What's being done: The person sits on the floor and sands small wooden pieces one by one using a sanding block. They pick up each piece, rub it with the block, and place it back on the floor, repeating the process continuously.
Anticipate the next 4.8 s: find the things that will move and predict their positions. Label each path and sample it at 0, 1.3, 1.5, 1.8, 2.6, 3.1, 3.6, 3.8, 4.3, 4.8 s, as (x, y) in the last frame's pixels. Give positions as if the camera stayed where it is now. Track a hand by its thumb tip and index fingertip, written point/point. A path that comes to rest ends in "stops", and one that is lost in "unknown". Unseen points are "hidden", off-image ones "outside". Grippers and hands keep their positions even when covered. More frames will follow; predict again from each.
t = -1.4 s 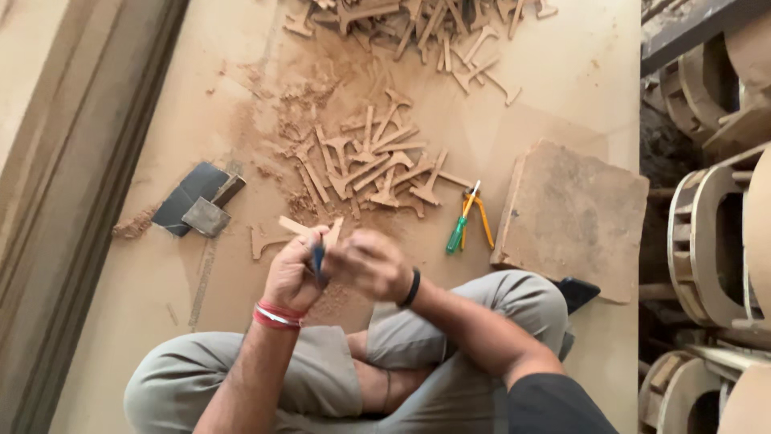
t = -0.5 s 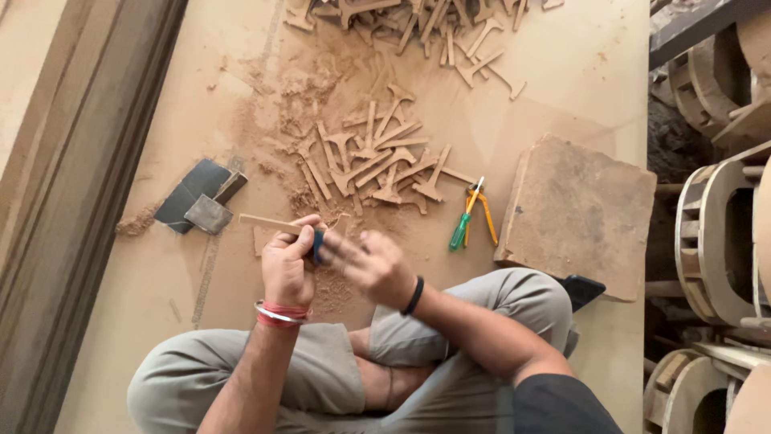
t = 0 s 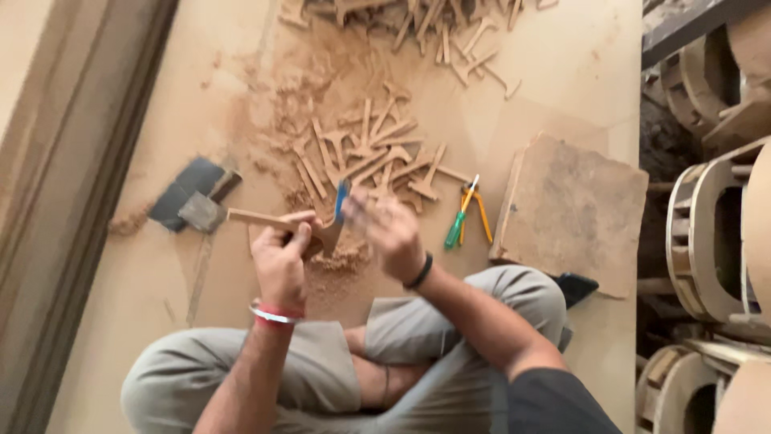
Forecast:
blue and black sandpaper piece: (342, 200) (358, 187) (321, 229) (316, 244) (332, 212) (309, 248) (311, 245) (330, 208) (314, 241) (343, 190)
right hand: (357, 235)/(339, 218) (366, 216)/(350, 197) (350, 243)/(333, 230) (356, 237)/(335, 226) (346, 251)/(329, 232) (342, 256)/(319, 247) (349, 259)/(323, 241) (350, 241)/(329, 221) (346, 238)/(326, 226) (359, 221)/(344, 197)

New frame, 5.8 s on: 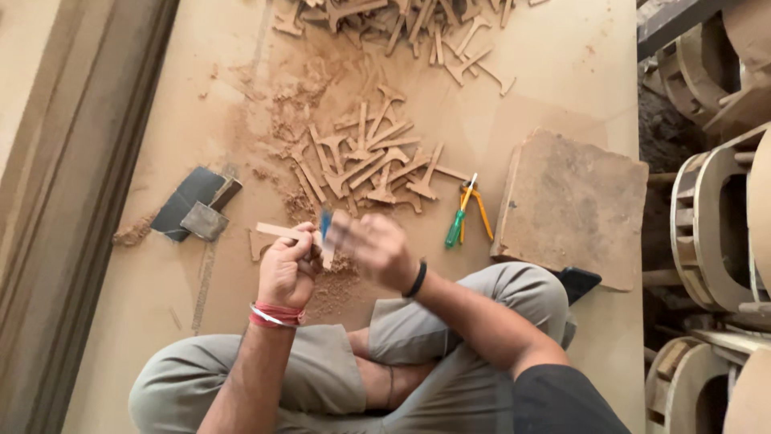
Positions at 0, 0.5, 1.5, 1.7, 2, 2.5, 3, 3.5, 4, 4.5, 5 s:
blue and black sandpaper piece: (325, 225) (346, 231) (387, 152) (379, 160) (363, 174) (391, 177) (381, 183) (393, 171) (403, 158) (394, 157) (310, 226)
T-shaped wooden piece: (295, 235) (302, 230) (345, 225) (340, 216) (336, 225) (335, 220) (97, 70) hidden hidden hidden hidden
T-shaped wooden piece: (357, 169) (357, 169) (357, 169) (357, 169) (357, 169) (357, 169) (357, 169) (357, 169) (357, 169) (355, 193) (340, 216)
left hand: (306, 230)/(310, 222) (327, 234)/(318, 227) (332, 254)/(334, 242) (328, 246)/(322, 238) (320, 239)/(314, 237) (310, 230)/(307, 238) (75, 136)/(52, 131) (312, 186)/(307, 183) (336, 166)/(338, 163) (336, 197)/(334, 190) (300, 234)/(300, 236)
right hand: (357, 239)/(331, 229) (352, 255)/(337, 225) (401, 173)/(385, 153) (400, 185)/(385, 163) (384, 200)/(364, 176) (402, 190)/(384, 183) (398, 190)/(376, 174) (412, 183)/(392, 165) (422, 172)/(404, 152) (410, 173)/(390, 145) (315, 248)/(308, 222)

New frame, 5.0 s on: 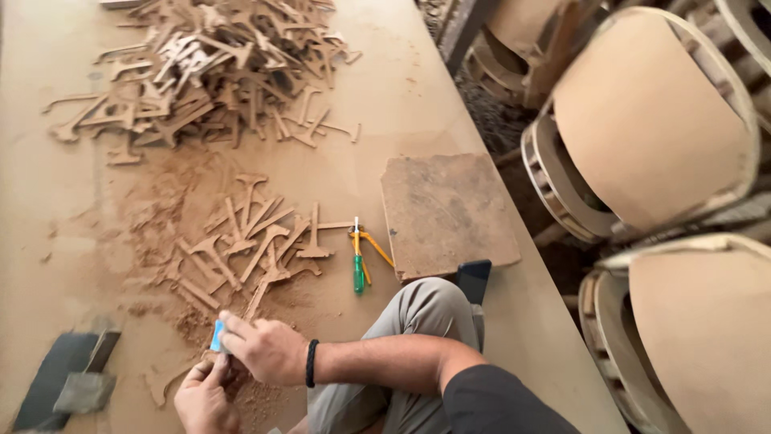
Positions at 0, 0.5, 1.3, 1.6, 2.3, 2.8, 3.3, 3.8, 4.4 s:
blue and black sandpaper piece: (218, 335) (229, 310) (251, 263) (254, 255) (247, 268) (235, 324) (249, 252) (216, 327) (240, 290)
T-shaped wooden piece: (251, 309) (238, 333) (245, 313) (246, 313) (242, 318) (244, 299) (244, 312) (241, 307) (234, 315)
left hand: (220, 344)/(222, 345) (233, 347)/(223, 349) (239, 342)/(234, 350) (235, 347)/(226, 354) (225, 352)/(217, 359) (223, 354)/(224, 356) (233, 350)/(229, 355) (219, 355)/(214, 355) (237, 346)/(224, 330)
right hand: (232, 354)/(214, 333) (248, 328)/(223, 307) (274, 296)/(240, 277) (274, 300)/(247, 280) (271, 297)/(240, 283) (260, 307)/(230, 308) (269, 292)/(235, 276) (248, 318)/(216, 306) (248, 297)/(230, 286)

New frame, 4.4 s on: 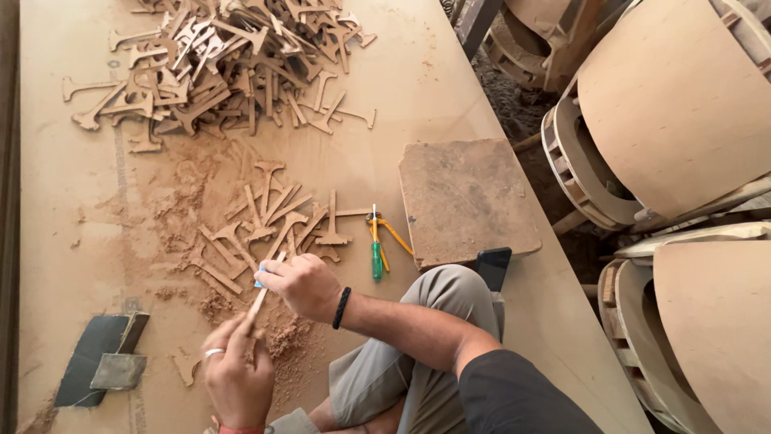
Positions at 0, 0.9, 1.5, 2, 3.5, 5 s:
blue and black sandpaper piece: (261, 276) (266, 259) (261, 251) (260, 265) (248, 301) (269, 263)
T-shaped wooden piece: (258, 301) (267, 302) (264, 303) (264, 305) (263, 300) (252, 317)
left hand: (260, 332)/(248, 315) (255, 328)/(256, 324) (245, 336)/(251, 328) (244, 330)/(252, 322) (256, 328)/(253, 329) (284, 336)/(269, 307)
right hand: (270, 283)/(253, 273) (290, 283)/(261, 265) (285, 284)/(256, 269) (282, 289)/(254, 278) (280, 297)/(251, 289) (298, 276)/(273, 267)

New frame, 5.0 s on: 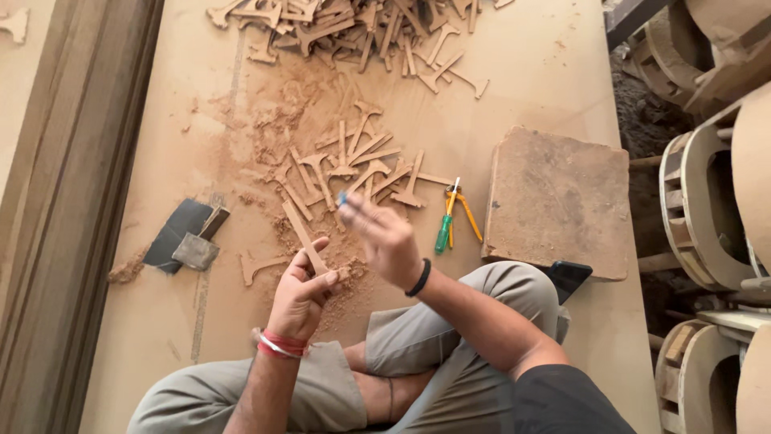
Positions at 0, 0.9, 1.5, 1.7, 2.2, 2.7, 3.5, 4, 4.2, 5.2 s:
blue and black sandpaper piece: (342, 200) (319, 229) (304, 272) (312, 258) (311, 248) (310, 253) (300, 278) (335, 214) (314, 250) (313, 239)
T-shaped wooden piece: (308, 246) (281, 255) (278, 254) (279, 254) (275, 258) (276, 255) stops
left hand: (332, 274)/(326, 242) (298, 250)/(306, 243) (294, 248)/(302, 244) stops
right hand: (363, 223)/(345, 206) (340, 265)/(318, 246) (330, 282)/(309, 270) (339, 275)/(314, 264) (338, 270)/(315, 259) (337, 272)/(314, 261) (330, 279)/(309, 272) (351, 242)/(332, 218) (340, 268)/(318, 249) (339, 260)/(316, 247)

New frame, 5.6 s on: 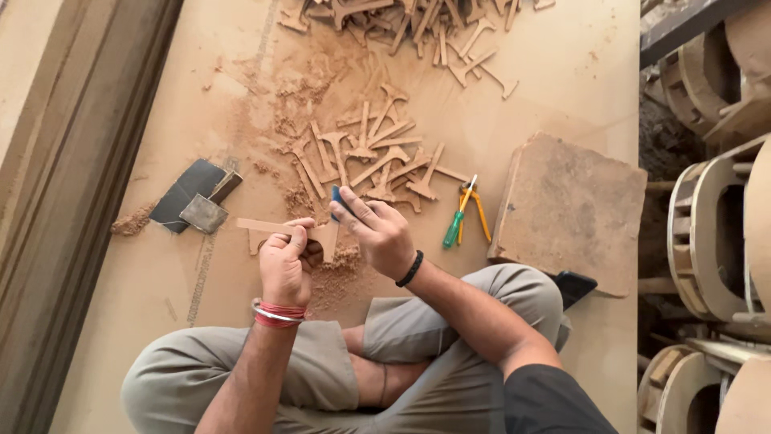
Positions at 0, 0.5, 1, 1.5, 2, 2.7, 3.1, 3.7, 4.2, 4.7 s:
blue and black sandpaper piece: (339, 200) (321, 241) (323, 240) (325, 229) (311, 244) (352, 197) (355, 191) (310, 252) (339, 202) (331, 218)
T-shaped wooden piece: (287, 229) (305, 233) (295, 230) (283, 226) (281, 225) (305, 242) (298, 235) (286, 231) (293, 231) (286, 237)
left hand: (298, 226)/(308, 223) (304, 233)/(315, 229) (304, 230)/(316, 227) (305, 229)/(314, 229) (301, 228)/(311, 227) (319, 238)/(321, 229) (315, 236)/(321, 231) (301, 228)/(310, 226) (305, 231)/(312, 228) (299, 232)/(303, 224)
right hand: (346, 239)/(330, 219) (345, 254)/(325, 245) (348, 258)/(328, 246) (347, 258)/(324, 247) (342, 259)/(316, 249) (363, 226)/(347, 204) (366, 227)/(347, 205) (342, 263)/(315, 255) (357, 230)/(340, 207) (353, 238)/(336, 216)

